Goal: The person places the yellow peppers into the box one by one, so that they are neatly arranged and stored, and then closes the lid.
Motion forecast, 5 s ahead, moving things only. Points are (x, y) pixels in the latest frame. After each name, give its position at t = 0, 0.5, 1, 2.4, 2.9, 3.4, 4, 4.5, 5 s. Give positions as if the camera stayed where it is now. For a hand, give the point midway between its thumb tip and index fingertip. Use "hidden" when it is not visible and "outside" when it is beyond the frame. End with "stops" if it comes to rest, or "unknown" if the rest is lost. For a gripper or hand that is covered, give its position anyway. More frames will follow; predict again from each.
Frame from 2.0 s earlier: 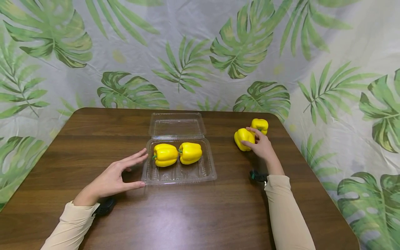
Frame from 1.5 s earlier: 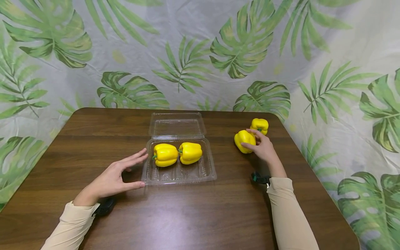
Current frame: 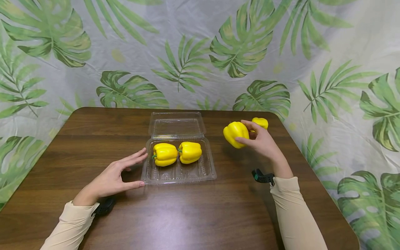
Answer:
yellow bell pepper: (236, 135) (228, 135) (218, 140) (194, 153) (185, 157) (176, 162) (170, 165) (167, 168) (166, 169)
right hand: (241, 129) (232, 130) (222, 135) (196, 149) (187, 154) (176, 159) (169, 165) (167, 166) (166, 168)

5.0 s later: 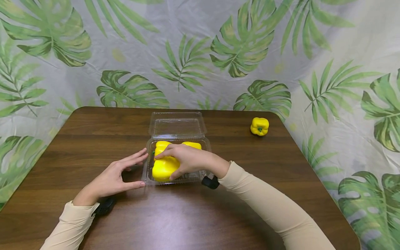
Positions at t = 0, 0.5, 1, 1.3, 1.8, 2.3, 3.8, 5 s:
right hand: (166, 168) (166, 168) (167, 164) (167, 165) (167, 167) (167, 167) (217, 126) (256, 126)

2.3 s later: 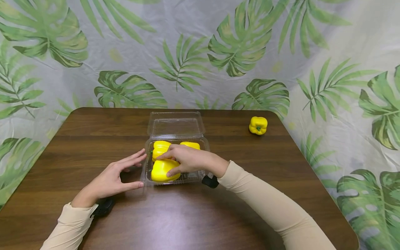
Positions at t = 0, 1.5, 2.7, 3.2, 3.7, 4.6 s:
yellow bell pepper: (258, 126) (258, 126) (256, 126) (255, 129) (254, 132) (252, 135)
right hand: (165, 167) (215, 126) (254, 125) (254, 128) (258, 131) (256, 132)

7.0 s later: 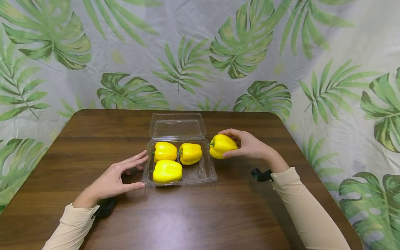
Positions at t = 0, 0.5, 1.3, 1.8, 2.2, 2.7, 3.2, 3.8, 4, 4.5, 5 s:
yellow bell pepper: (223, 147) (213, 153) (201, 161) (197, 166) stops
right hand: (222, 145) (212, 151) (199, 159) (195, 164) (195, 166) (195, 166) (197, 163) (197, 166) (197, 160) (212, 137) (211, 138)

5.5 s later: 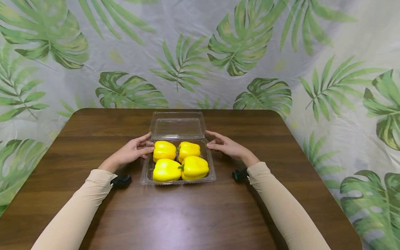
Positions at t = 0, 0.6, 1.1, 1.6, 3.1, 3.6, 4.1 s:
clear plastic clamshell box: (178, 149) (178, 147) (178, 139) (178, 139) (179, 154) (184, 151) (185, 150)
left hand: (156, 141) (155, 138) (152, 131) (150, 127) (144, 156) (152, 161) (157, 156)
right hand: (210, 138) (210, 137) (211, 129) (214, 121) (221, 157) (221, 159) (216, 153)

